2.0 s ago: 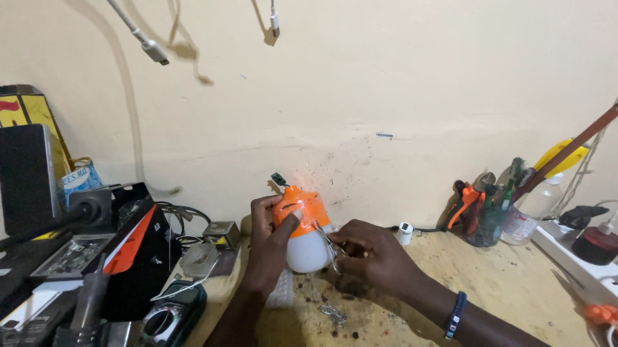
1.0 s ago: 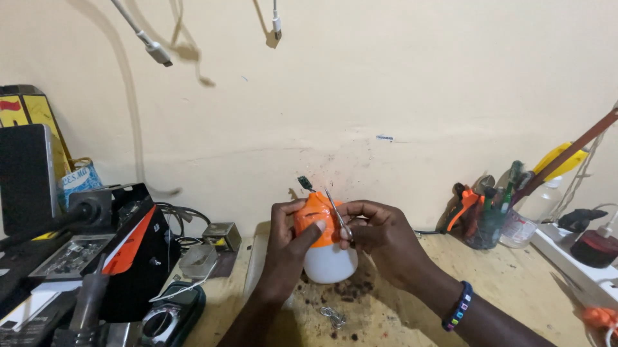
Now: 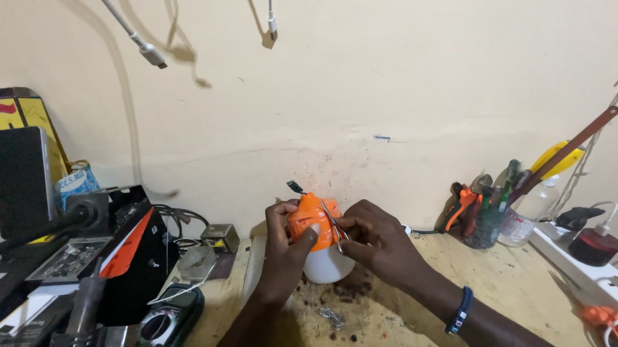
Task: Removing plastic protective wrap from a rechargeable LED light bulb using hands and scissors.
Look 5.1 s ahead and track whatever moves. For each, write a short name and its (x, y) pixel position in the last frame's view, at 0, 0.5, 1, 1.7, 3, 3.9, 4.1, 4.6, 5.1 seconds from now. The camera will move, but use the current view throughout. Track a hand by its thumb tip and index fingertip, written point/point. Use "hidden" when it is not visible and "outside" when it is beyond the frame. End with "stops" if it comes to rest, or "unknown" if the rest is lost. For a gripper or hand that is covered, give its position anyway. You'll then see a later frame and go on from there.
small metal scissors: (335, 228) (330, 242) (331, 240) (333, 229) (444, 267) stops
left hand: (313, 230)/(297, 211) (292, 220)/(293, 202) (294, 219)/(294, 201) (300, 220)/(301, 201) (305, 216)/(301, 203) (298, 221)/(306, 204) (304, 220)/(304, 204) stops
right hand: (341, 243)/(334, 230) (349, 263)/(337, 248) (346, 249)/(330, 249) (350, 242)/(334, 231) (326, 220)/(328, 222) (320, 228)/(333, 222) (322, 223)/(328, 218) stops

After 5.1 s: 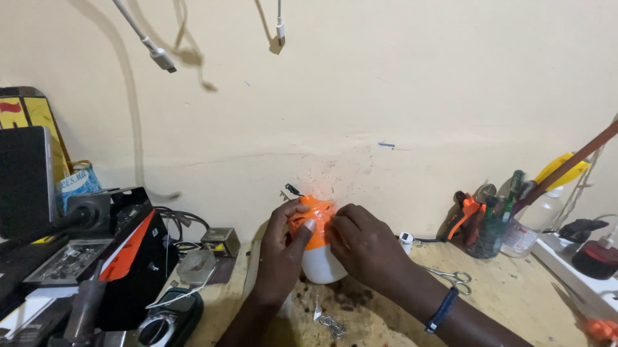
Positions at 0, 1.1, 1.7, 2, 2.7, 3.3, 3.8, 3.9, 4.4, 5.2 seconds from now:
orange and white LED bulb: (321, 241) (320, 251) (318, 253) (322, 249) (318, 252) (316, 245) (313, 243) (310, 243) (304, 240) (313, 248)
clear plastic wrap: (322, 220) (344, 219) (348, 214) (352, 211) (346, 213) (353, 216) (356, 219) (356, 221) (345, 226) (374, 255)
left hand: (308, 224)/(308, 209) (317, 237)/(302, 216) (305, 240)/(299, 215) (299, 242)/(304, 213) (315, 243)/(299, 214) (322, 231)/(306, 213) (319, 230)/(299, 212) (316, 228)/(296, 212) (312, 235)/(291, 212) (297, 231)/(291, 215)
right hand: (328, 230)/(331, 224) (359, 206)/(360, 214) (352, 206)/(356, 213) (361, 196)/(364, 206) (356, 203)/(355, 211) (330, 224)/(328, 225) (339, 214)/(328, 222) (341, 215)/(327, 224) (359, 203)/(341, 218) (351, 221)/(347, 231)

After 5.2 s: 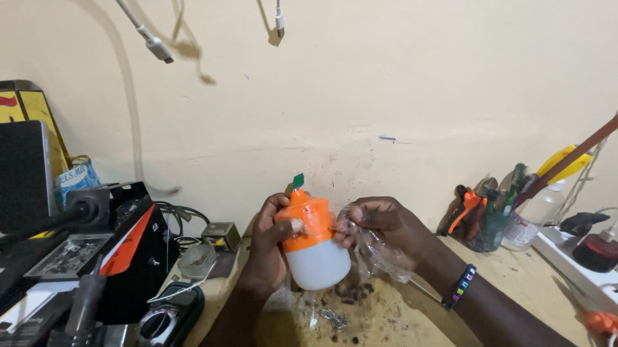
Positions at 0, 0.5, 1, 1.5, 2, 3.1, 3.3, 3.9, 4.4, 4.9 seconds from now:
orange and white LED bulb: (312, 242) (318, 241) (315, 243) (301, 241) (303, 236) (314, 245) (302, 238) (300, 234) (303, 231) (304, 239)
clear plastic wrap: (373, 249) (368, 240) (367, 243) (367, 232) (388, 260) (388, 261) (388, 254) (384, 245) (378, 266) (380, 272)
left hand: (296, 226)/(289, 209) (294, 217)/(296, 199) (316, 233)/(326, 208) (291, 230)/(300, 194) (317, 240)/(294, 191) (306, 243)/(314, 197) (292, 232)/(309, 203) (304, 232)/(300, 196) (299, 231)/(289, 189) (309, 218)/(294, 196)
right hand: (350, 215)/(345, 225) (356, 215)/(365, 223) (356, 223)/(372, 231) (368, 217)/(386, 218) (402, 215)/(352, 193) (364, 243)/(355, 249) (380, 234)/(381, 242) (363, 172)/(355, 178) (322, 221)/(343, 235) (334, 220)/(330, 233)

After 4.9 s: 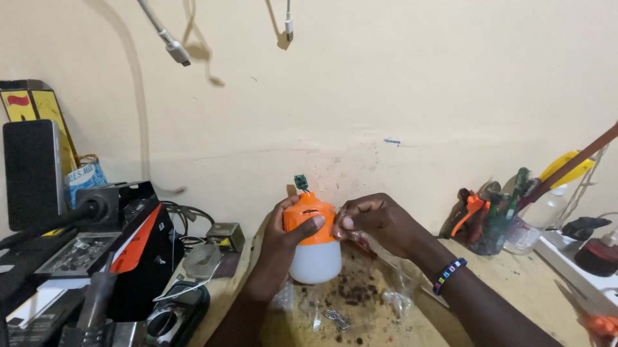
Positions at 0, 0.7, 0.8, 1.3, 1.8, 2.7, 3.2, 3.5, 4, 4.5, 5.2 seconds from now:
orange and white LED bulb: (312, 240) (307, 236) (304, 236) (281, 230) (285, 238) (304, 241) (311, 239) (310, 241) (310, 247) (319, 231) (315, 240)
clear plastic wrap: (388, 274) (410, 263) (407, 262) (388, 210) (390, 204) (382, 285) (373, 278) (372, 279) (369, 254) (374, 279) (372, 268)
left hand: (318, 219)/(301, 197) (300, 219)/(296, 192) (294, 218)/(292, 191) (244, 194)/(288, 184) (251, 211)/(290, 190) (278, 214)/(292, 193) (318, 230)/(310, 198) (305, 232)/(306, 196) (302, 248)/(308, 197) (315, 231)/(314, 194) (316, 246)/(313, 200)
right hand: (342, 222)/(338, 235) (393, 200)/(382, 192) (394, 195)/(386, 189) (411, 172)/(406, 163) (436, 179)/(435, 169) (332, 227)/(330, 226) (333, 219)/(333, 221) (338, 215)/(349, 216) (361, 200)/(368, 200) (350, 209)/(366, 206) (361, 208)/(358, 202)

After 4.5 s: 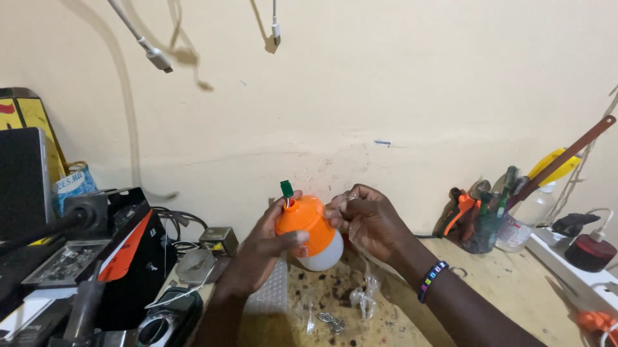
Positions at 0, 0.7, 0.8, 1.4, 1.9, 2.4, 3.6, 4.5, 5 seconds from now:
orange and white LED bulb: (310, 233) (306, 241) (307, 242) (308, 240) (301, 236) (304, 236) (301, 238) stops
clear plastic wrap: (365, 280) (362, 268) (364, 268) (364, 278) (365, 287) (366, 287) (367, 277) (349, 255) (330, 252)
left hand: (305, 233)/(305, 196) (306, 248)/(304, 202) (302, 254)/(304, 205) (312, 239)/(303, 199) (307, 230)/(294, 199) (309, 229)/(296, 197) (308, 235)/(298, 198) (295, 219)/(276, 205) (293, 222)/(278, 204)
right hand: (341, 210)/(356, 207) (351, 209)/(348, 203) (356, 207)/(348, 203) (352, 212)/(344, 207) (315, 230)/(329, 215) (318, 225)/(324, 226) (348, 230)/(356, 218) (336, 202)/(336, 203) (340, 238)/(314, 207)

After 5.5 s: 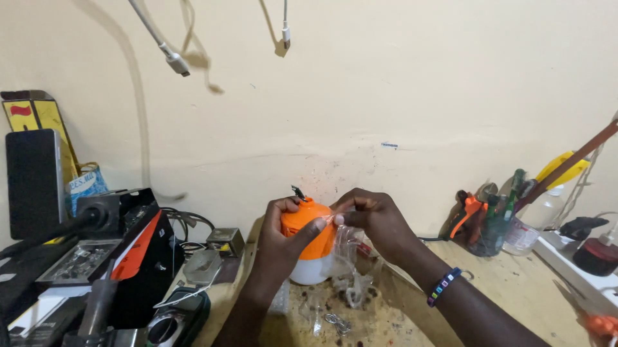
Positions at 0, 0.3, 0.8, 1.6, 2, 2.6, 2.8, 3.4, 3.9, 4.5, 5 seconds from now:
orange and white LED bulb: (309, 242) (303, 242) (304, 244) (299, 245) (302, 241) (282, 241) (286, 240) (284, 239) (301, 241) (306, 246) (331, 263)
clear plastic wrap: (349, 265) (353, 266) (356, 270) (361, 276) (356, 280) (372, 272) (368, 273) (360, 308) (382, 284) (377, 268) (340, 220)
left hand: (318, 222)/(299, 210) (300, 221)/(295, 196) (300, 224)/(305, 201) (286, 228)/(300, 200) (289, 212)/(292, 196) (271, 216)/(272, 198) (276, 215)/(279, 198) (270, 215)/(278, 199) (303, 220)/(294, 199) (311, 213)/(291, 202) (318, 225)/(304, 219)
right hand: (335, 217)/(333, 217) (341, 230)/(331, 220) (346, 235)/(348, 226) (323, 227)/(331, 213) (329, 227)/(320, 233) (371, 211)/(359, 208) (360, 210)/(348, 218) (336, 284)/(315, 290) (368, 242)/(379, 249) (391, 255)/(367, 237) (350, 191)/(357, 208)

